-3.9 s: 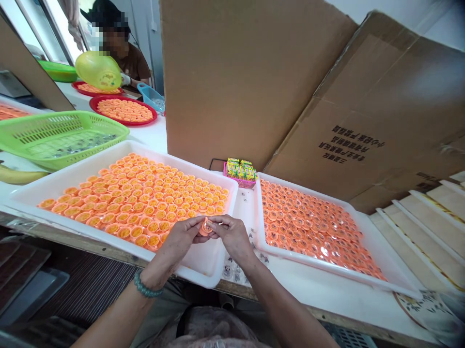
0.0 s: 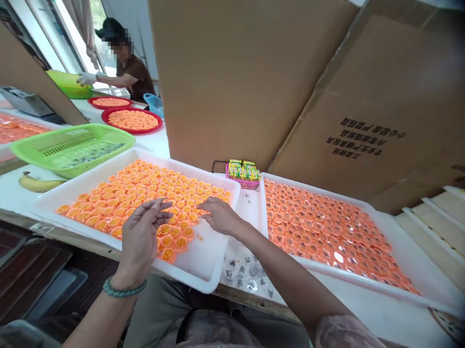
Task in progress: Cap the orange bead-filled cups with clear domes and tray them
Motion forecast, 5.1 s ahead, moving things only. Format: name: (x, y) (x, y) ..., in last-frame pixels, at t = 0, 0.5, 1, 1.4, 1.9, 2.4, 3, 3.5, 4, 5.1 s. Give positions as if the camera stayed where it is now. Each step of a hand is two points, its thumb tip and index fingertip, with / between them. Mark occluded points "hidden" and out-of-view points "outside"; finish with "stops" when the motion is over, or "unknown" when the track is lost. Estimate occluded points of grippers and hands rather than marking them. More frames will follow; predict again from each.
left hand: (161, 206)/(162, 204) (169, 211)/(171, 210) (186, 219)/(191, 211) (189, 219)/(194, 214) (191, 226)/(195, 217) (192, 225)/(193, 220) (191, 226)/(197, 226) (198, 227)/(200, 222) (199, 227)/(197, 223) (199, 229)/(201, 220)
right hand: (203, 216)/(197, 210) (196, 227)/(194, 221) (193, 231)/(184, 223) (200, 238)/(191, 222) (197, 235)/(192, 227) (203, 222)/(196, 220) (203, 223)/(193, 221) (234, 246)/(231, 243) (227, 255)/(225, 257) (200, 223)/(199, 223)

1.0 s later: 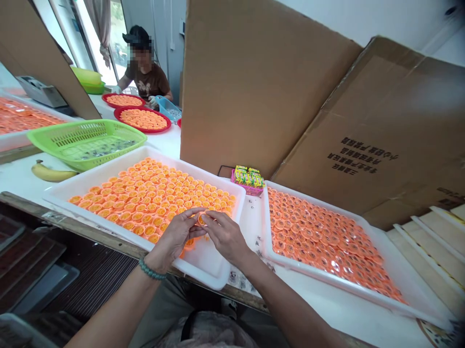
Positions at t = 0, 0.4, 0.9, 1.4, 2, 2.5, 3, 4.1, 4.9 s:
orange bead-filled cup: (202, 219) (204, 222) (205, 224) (207, 223) (208, 226) (209, 230) (209, 228) (211, 225) (209, 223)
left hand: (201, 217)/(205, 210) (204, 217)/(207, 213) (205, 223)/(208, 216) (206, 222)/(206, 218) (208, 223)/(212, 224) (213, 225)/(212, 221) (213, 225)/(209, 222) (215, 226)/(214, 219) (216, 224)/(213, 217)
right hand: (208, 228)/(200, 220) (214, 236)/(207, 219) (213, 232)/(208, 224) (218, 221)/(211, 219) (216, 222)/(207, 219) (242, 246)/(238, 244) (233, 255)/(231, 258) (214, 222)/(212, 221) (212, 232)/(209, 220)

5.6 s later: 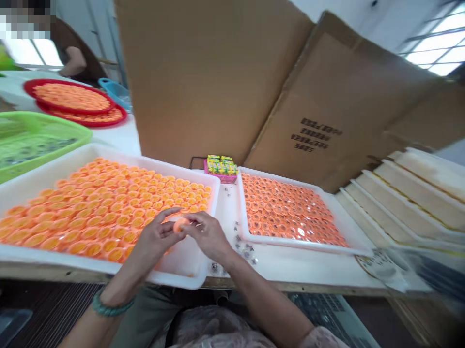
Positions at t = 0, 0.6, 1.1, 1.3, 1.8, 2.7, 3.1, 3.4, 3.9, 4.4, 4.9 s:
orange bead-filled cup: (180, 225) (246, 210) hidden hidden hidden hidden hidden hidden hidden hidden hidden
clear plastic dome: (182, 223) (246, 209) hidden hidden hidden hidden hidden hidden hidden hidden hidden
orange bead-filled cup: hidden hidden hidden hidden (196, 210) (181, 223) (182, 223) (179, 225) (178, 224) (179, 223) (182, 225)
left hand: (189, 230)/(182, 211) (194, 230)/(188, 216) (188, 223)/(184, 218) (172, 213)/(170, 211) (161, 211)/(163, 211) (179, 220)/(183, 218) (180, 224)/(181, 215) (178, 225)/(180, 215) (177, 225)/(178, 214) (175, 226)/(178, 216) (179, 223)/(181, 221)
right hand: (185, 226)/(183, 220) (248, 206)/(248, 207) (249, 211)/(254, 218) (252, 203)/(251, 202) (194, 213)/(196, 209) (184, 228)/(180, 221) (189, 233)/(181, 232) (184, 233)/(177, 220) (185, 237)/(176, 228) (185, 236)/(179, 233) (180, 230)/(179, 221)

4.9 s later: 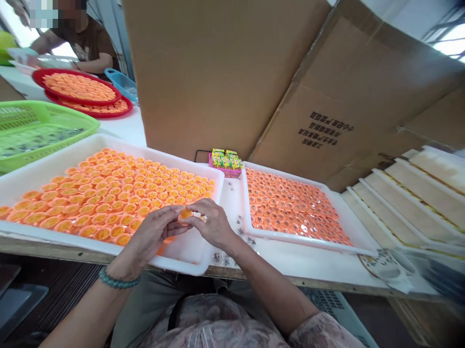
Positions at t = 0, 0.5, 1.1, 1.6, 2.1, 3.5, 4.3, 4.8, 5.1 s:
clear plastic dome: hidden hidden hidden hidden hidden (196, 212) (193, 213) (181, 213) (182, 214)
right hand: (183, 219)/(182, 211) (232, 230)/(227, 229) (221, 238)/(221, 238) (223, 235)/(218, 235) (224, 234)/(224, 234) (195, 214)/(195, 206) (192, 215)/(195, 209) (182, 212)/(183, 208) (183, 214)/(184, 212)

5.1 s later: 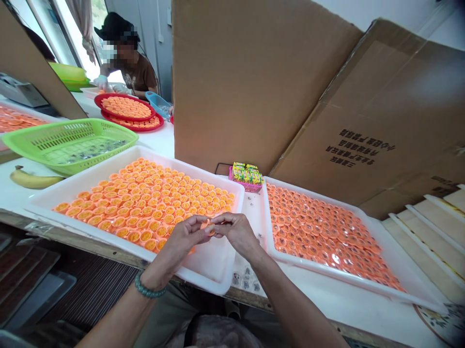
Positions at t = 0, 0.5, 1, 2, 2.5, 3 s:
orange bead-filled cup: (208, 228) (216, 235) (289, 227) hidden hidden hidden
clear plastic dome: (208, 226) (216, 233) (289, 226) hidden hidden hidden
left hand: (213, 228)/(211, 222) (225, 234)/(213, 215) (212, 224)/(208, 223) (190, 209)/(188, 209) (184, 209)/(185, 208) (186, 211)/(187, 211)
right hand: (209, 226)/(209, 224) (214, 236)/(213, 229) (289, 223)/(290, 227) (240, 211)/(242, 208) (227, 216)/(225, 212) (226, 218)/(224, 213)

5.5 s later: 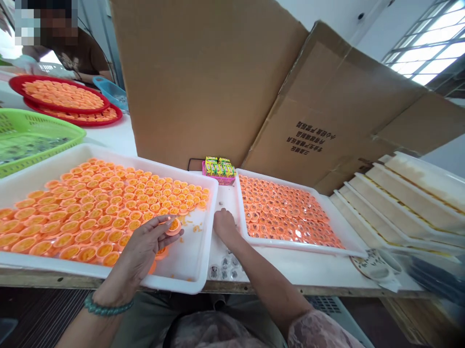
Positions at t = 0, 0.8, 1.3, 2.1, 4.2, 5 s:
orange bead-filled cup: (173, 226) (174, 227) (174, 227) (174, 227) (264, 215) (263, 214)
clear plastic dome: hidden (209, 217) (201, 218) (186, 223) (264, 214) (263, 213)
left hand: (173, 221)/(172, 219) (174, 221)/(172, 220) (175, 220)/(173, 220) (174, 220)/(176, 220) (184, 227)/(183, 225) (183, 226)/(181, 223)
right hand: (221, 218)/(218, 219) (210, 219)/(211, 211) (202, 222)/(202, 211) (185, 225)/(187, 220) (261, 210)/(264, 218) (262, 207)/(265, 215)

